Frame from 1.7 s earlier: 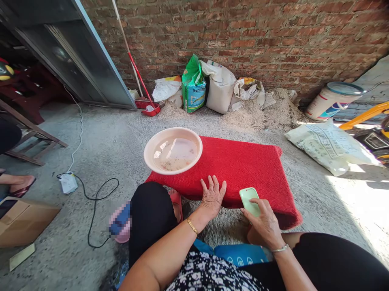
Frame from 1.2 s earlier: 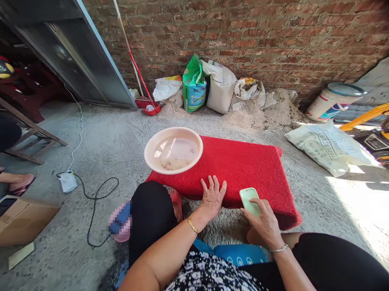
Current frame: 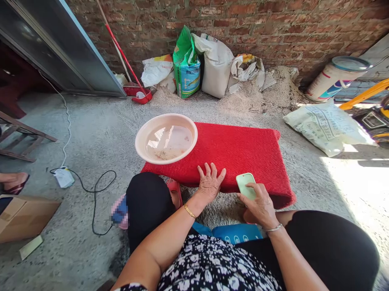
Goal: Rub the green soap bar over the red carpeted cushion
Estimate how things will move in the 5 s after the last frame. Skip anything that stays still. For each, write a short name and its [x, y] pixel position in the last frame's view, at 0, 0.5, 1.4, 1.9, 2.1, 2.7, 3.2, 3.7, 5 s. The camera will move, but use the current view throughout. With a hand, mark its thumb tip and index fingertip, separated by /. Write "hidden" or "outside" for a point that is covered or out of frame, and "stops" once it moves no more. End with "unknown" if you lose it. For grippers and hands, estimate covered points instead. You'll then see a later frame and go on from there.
light green scrub brush: [247, 187] [247, 187] [248, 187] [248, 188] [248, 187] [252, 183] [252, 183] [255, 184] [324, 202]
left hand: [220, 183]/[224, 170] [221, 184]/[225, 169] [221, 185]/[225, 169] [222, 185]/[225, 169] [221, 184]/[225, 169] [221, 184]/[225, 169] [220, 183]/[224, 169] [221, 184]/[225, 168] [239, 204]/[245, 201]
right hand: [241, 192]/[246, 186] [241, 192]/[246, 187] [240, 193]/[247, 187] [239, 194]/[247, 187] [239, 194]/[246, 187] [246, 189]/[251, 183] [245, 189]/[249, 182] [249, 190]/[254, 184] [323, 203]/[329, 196]

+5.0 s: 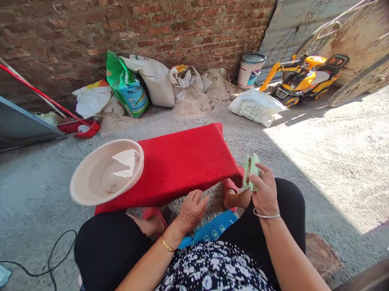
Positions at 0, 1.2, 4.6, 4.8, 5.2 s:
light green scrub brush: [251, 172] [281, 174] [298, 180] [254, 148] [181, 147]
left hand: [203, 202]/[208, 197] [243, 190]/[248, 183] unknown
right hand: [249, 174]/[254, 165] [287, 172]/[281, 169] [300, 180]/[297, 173] [251, 150]/[252, 141] [177, 154]/[179, 147]

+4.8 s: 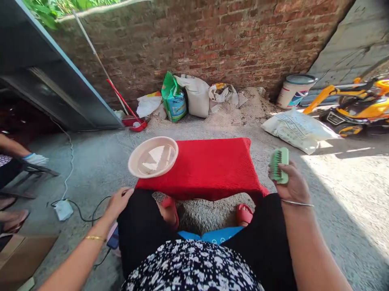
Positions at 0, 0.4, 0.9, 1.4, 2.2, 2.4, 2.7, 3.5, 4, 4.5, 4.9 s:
light green scrub brush: [280, 166] [208, 152] [198, 147] [198, 149] [202, 149] [207, 144] [201, 149] [206, 144] [209, 145] [196, 151] [208, 145]
left hand: [131, 190]/[131, 189] [183, 180]/[181, 182] [195, 167]/[193, 159] stops
right hand: [276, 167]/[279, 159] [204, 156]/[207, 151] [196, 151]/[198, 146] [197, 153]/[196, 148] [200, 151]/[202, 148] [202, 148]/[206, 145] [198, 152]/[200, 148] [201, 148]/[205, 145] [205, 149]/[209, 145] [193, 156]/[194, 151] [204, 147]/[208, 144]

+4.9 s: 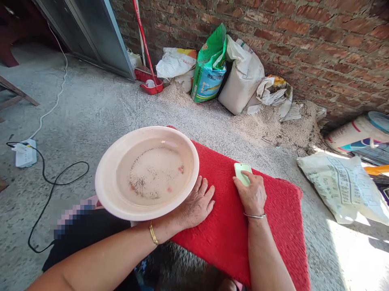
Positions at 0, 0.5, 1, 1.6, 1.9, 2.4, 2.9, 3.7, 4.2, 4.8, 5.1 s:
light green scrub brush: [243, 175] [226, 176] [222, 178] [235, 173] [225, 176] [235, 173] [233, 174] [237, 175] [227, 182] [230, 185] [228, 185]
right hand: [235, 176]/[241, 172] [221, 181]/[225, 172] [220, 183]/[223, 174] [226, 181]/[230, 173] [221, 182]/[223, 174] [226, 178]/[230, 171] [226, 177]/[231, 170] [230, 179]/[236, 173] [224, 181]/[227, 176] [228, 179]/[233, 177] [229, 178]/[234, 186]

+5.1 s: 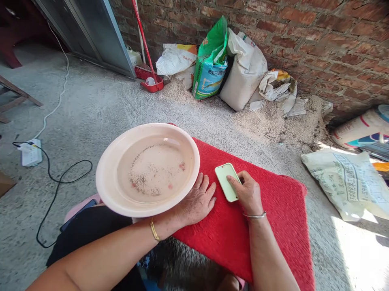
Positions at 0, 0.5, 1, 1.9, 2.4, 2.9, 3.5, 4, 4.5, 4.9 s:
light green scrub brush: [229, 182] [238, 180] [229, 181] [222, 182] [220, 180] [231, 174] stops
right hand: [230, 175]/[236, 182] [243, 171]/[248, 183] [230, 177]/[238, 181] [225, 183]/[228, 186] [226, 183]/[228, 182] [227, 176]/[234, 167] [223, 178]/[228, 172] stops

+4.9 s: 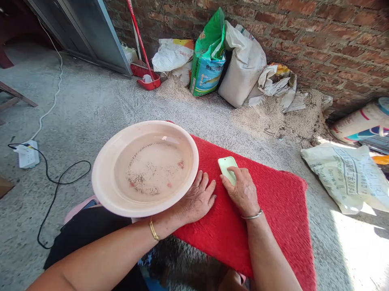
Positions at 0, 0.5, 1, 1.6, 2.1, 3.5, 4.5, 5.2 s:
light green scrub brush: [229, 171] [228, 171] [228, 171] [228, 171] [229, 171] [235, 171] [244, 169] [224, 173]
right hand: [223, 176]/[228, 169] [220, 177]/[227, 169] [221, 176]/[228, 169] [221, 176]/[227, 170] [221, 176]/[228, 170] [231, 177]/[233, 168] [236, 173]/[241, 166] [224, 179]/[226, 169]

